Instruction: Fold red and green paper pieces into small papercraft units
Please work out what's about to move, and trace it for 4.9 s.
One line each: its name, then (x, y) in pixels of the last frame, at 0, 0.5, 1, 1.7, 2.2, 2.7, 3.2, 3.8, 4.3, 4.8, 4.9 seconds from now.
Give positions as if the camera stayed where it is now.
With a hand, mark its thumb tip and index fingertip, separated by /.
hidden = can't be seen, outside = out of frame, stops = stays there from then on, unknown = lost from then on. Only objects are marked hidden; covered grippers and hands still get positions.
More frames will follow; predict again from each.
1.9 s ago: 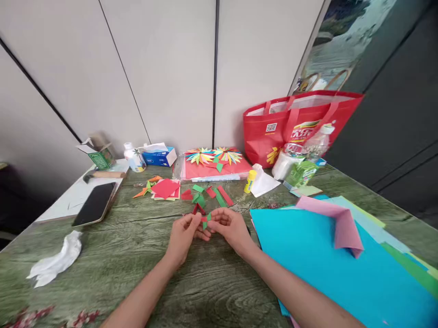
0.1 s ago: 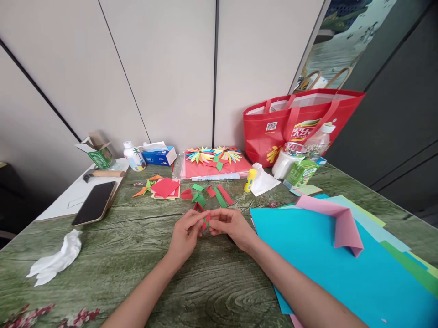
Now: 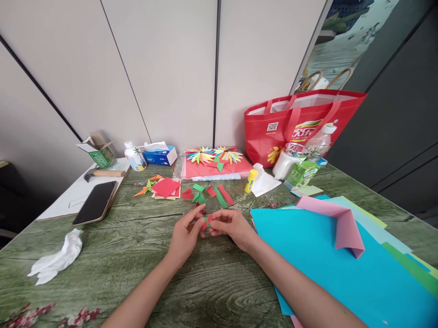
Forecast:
small red and green paper star: (207, 220) (207, 220) (208, 219) (208, 226) (207, 224) (201, 222) (207, 217) (203, 221) (208, 215) (206, 211) (204, 211)
left hand: (205, 218)/(208, 211) (209, 220)/(208, 231) (210, 222)/(209, 224) (209, 221)/(209, 225) (209, 220)/(209, 224) (202, 213)/(203, 224) (207, 219)/(206, 223) (203, 216)/(201, 225) (206, 218)/(204, 212) (205, 218)/(202, 206) (203, 217)/(200, 205)
right hand: (211, 223)/(210, 220) (211, 222)/(212, 223) (210, 221)/(213, 221) (210, 220)/(213, 222) (208, 219)/(211, 222) (207, 224)/(207, 221) (210, 222)/(208, 214) (207, 228)/(203, 218) (209, 223)/(210, 209) (211, 220)/(212, 205) (211, 219)/(214, 210)

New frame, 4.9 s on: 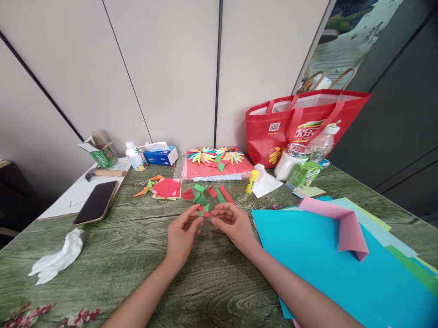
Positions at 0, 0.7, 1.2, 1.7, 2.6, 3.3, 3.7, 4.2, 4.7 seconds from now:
small red and green paper star: (205, 211) (206, 212) (205, 212) (218, 196) (230, 168) stops
red folded paper piece: (199, 209) (199, 209) (199, 209) (199, 209) (199, 209) (199, 209) (198, 212) (206, 223) (203, 225)
left hand: (203, 218)/(200, 206) (205, 221)/(201, 207) (204, 220)/(199, 207) (202, 219)/(196, 204) (196, 216)/(196, 207) (188, 212)/(190, 209) (195, 220)/(201, 218) (209, 222)/(207, 217) (201, 223)/(202, 219)
right hand: (212, 220)/(215, 211) (212, 215)/(213, 222) (212, 216)/(212, 223) (223, 204)/(221, 208) (223, 178)/(223, 180) (234, 217)/(225, 211) (218, 224)/(204, 218) (209, 226)/(209, 221) (209, 227)/(204, 220)

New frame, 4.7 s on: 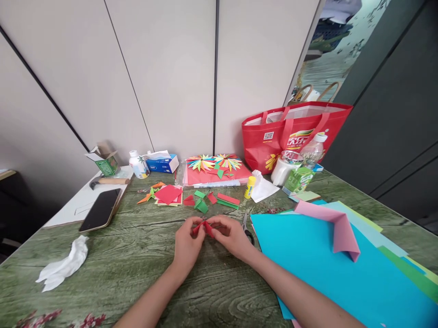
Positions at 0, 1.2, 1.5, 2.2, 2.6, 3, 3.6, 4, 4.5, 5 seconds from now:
red folded paper piece: (205, 229) (209, 234) (204, 232) (214, 234) (214, 236) (214, 238) (216, 241) (213, 240) (213, 226) (217, 228)
left hand: (203, 228)/(204, 223) (207, 229)/(207, 231) (207, 230)/(207, 232) (211, 225)/(210, 233) (212, 226)/(210, 235) (213, 227)/(211, 236) (214, 231)/(210, 237) (213, 230)/(210, 236) (215, 237)/(214, 220) (210, 232)/(218, 228)
right hand: (210, 231)/(206, 224) (210, 230)/(210, 231) (212, 227)/(209, 234) (211, 232)/(209, 231) (210, 234)/(210, 234) (210, 235)/(212, 235) (212, 237)/(216, 240) (212, 236)/(217, 240) (216, 224)/(220, 223) (217, 225)/(220, 224)

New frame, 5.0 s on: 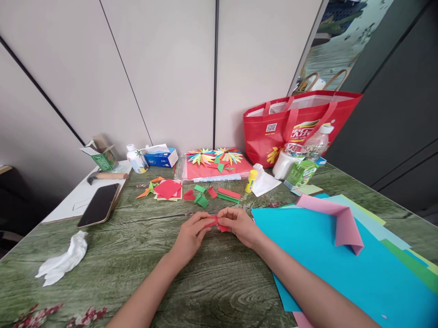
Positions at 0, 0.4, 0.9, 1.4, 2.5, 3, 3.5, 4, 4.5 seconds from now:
red folded paper piece: (217, 223) (214, 226) (209, 225) (208, 226) (207, 222) (205, 221) (204, 225) (201, 221) (199, 222)
left hand: (210, 227)/(218, 223) (210, 225)/(210, 230) (209, 220)/(206, 223) (209, 219)/(206, 223) (213, 223)/(207, 221) (212, 221)/(207, 222) (213, 224)/(210, 229) (201, 218)/(195, 212) (191, 212)/(188, 208)
right hand: (217, 220)/(220, 219) (211, 225)/(213, 223) (211, 228)/(213, 226) (209, 230)/(212, 228) (211, 231)/(213, 223) (211, 230)/(211, 221) (211, 231)/(210, 229) (217, 215)/(210, 215) (220, 195)/(208, 192)

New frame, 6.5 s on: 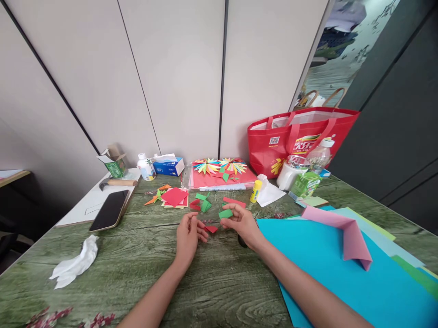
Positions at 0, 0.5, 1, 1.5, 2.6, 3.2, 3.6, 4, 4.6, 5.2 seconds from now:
green folded paper piece: (226, 214) (218, 228) (206, 219) (214, 230) (216, 228) (217, 228) (217, 229) (216, 229) (216, 228) (220, 224)
left hand: (198, 216)/(198, 215) (220, 229)/(216, 225) (207, 219)/(204, 212) (217, 229)/(216, 225) (224, 234)/(220, 228) (225, 235)/(218, 227) (225, 234)/(220, 228) (225, 233)/(218, 230) (224, 233)/(218, 233) (219, 227)/(214, 224)
right hand: (222, 220)/(223, 210) (220, 236)/(216, 233) (226, 230)/(216, 223) (225, 234)/(216, 233) (221, 229)/(224, 228) (221, 230)/(225, 226) (221, 231)/(225, 227) (221, 230)/(227, 230) (221, 231)/(225, 222) (224, 224)/(225, 225)

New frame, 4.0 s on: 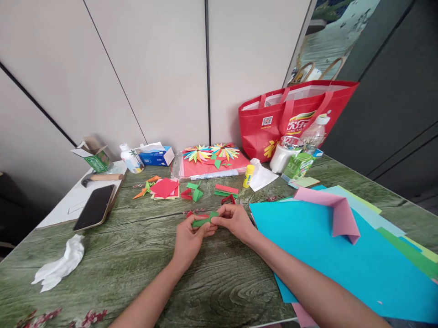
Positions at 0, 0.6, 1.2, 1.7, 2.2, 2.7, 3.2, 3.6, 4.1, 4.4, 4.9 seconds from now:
green folded paper piece: (205, 220) (205, 219) (209, 214) (213, 214) (214, 218) (213, 221) (213, 223) (214, 223) (214, 225) (216, 227) (217, 231)
left hand: (215, 223)/(208, 220) (214, 223)/(208, 223) (208, 218)/(204, 215) (207, 227)/(211, 226) (215, 233)/(216, 226) (217, 226)/(214, 229) (218, 228)/(212, 232) (218, 226)/(219, 233) (219, 228)/(221, 242) (222, 238)/(224, 248) (223, 237)/(225, 251)

